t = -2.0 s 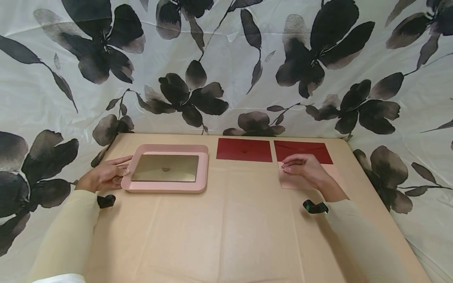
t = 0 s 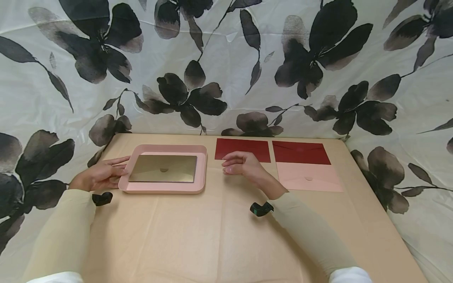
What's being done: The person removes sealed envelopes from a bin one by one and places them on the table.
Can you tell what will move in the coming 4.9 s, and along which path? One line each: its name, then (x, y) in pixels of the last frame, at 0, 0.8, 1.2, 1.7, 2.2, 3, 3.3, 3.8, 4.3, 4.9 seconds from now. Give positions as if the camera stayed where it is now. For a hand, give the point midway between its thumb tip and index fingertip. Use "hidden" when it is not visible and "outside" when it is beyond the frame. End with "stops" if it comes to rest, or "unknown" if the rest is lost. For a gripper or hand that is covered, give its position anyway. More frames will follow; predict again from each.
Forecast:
gold envelope: (163, 168) (163, 168) (163, 168) (163, 168) (162, 165) (162, 163) (161, 161) (165, 160) (171, 159) (185, 160)
right hand: (223, 164) (198, 163) (190, 160) (184, 158) (186, 160) (182, 157) (184, 156) (189, 155) (198, 155) (212, 155)

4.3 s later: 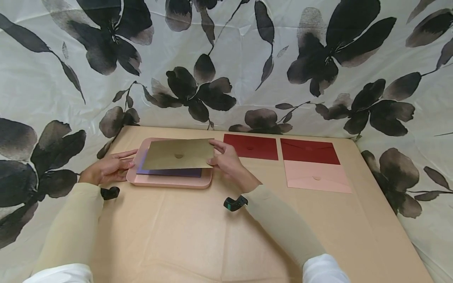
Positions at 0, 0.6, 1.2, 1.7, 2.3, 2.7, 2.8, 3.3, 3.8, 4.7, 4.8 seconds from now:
gold envelope: (178, 154) (192, 155) (206, 155) (216, 157) (229, 156) (236, 159) (238, 158) (247, 161) (253, 163) (249, 168) (249, 168)
right hand: (206, 151) (220, 151) (234, 152) (245, 154) (259, 156) (265, 158) (267, 159) (276, 161) (281, 163) (276, 169) (276, 170)

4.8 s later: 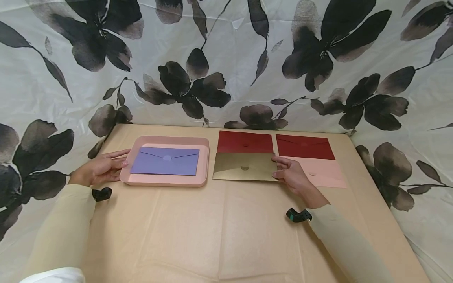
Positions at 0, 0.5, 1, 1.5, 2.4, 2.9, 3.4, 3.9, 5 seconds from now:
right hand: (272, 167) (271, 169) (271, 169) (272, 170) (259, 164) (243, 161) (220, 161) (196, 158) (190, 155)

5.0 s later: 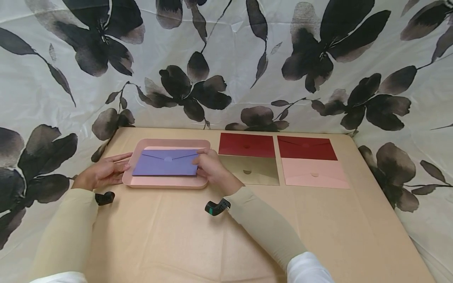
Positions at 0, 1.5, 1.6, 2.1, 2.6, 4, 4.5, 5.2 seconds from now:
purple envelope: (166, 163) (166, 163) (166, 163) (166, 163) (166, 162) (169, 158) (175, 157) (192, 158)
right hand: (192, 157) (189, 156) (189, 156) (188, 157) (189, 156) (194, 151) (203, 150) (221, 150)

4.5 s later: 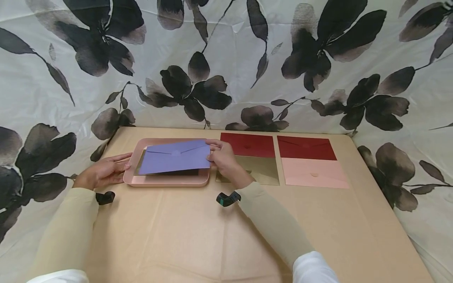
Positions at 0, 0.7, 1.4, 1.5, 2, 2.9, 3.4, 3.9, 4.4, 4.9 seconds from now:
purple envelope: (176, 156) (193, 158) (216, 164) (220, 164) (237, 167) (266, 177) (282, 181) (296, 186) (309, 191) (320, 196)
right hand: (203, 150) (222, 150) (245, 154) (249, 154) (266, 158) (295, 168) (309, 174) (324, 182) (338, 187) (349, 193)

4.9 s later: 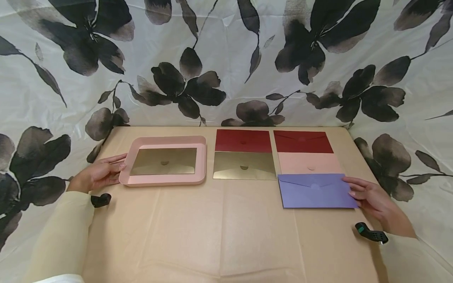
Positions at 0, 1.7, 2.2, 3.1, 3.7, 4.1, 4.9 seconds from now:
right hand: (346, 186) (349, 192) (352, 191) (352, 192) (351, 193) (351, 192) (324, 179)

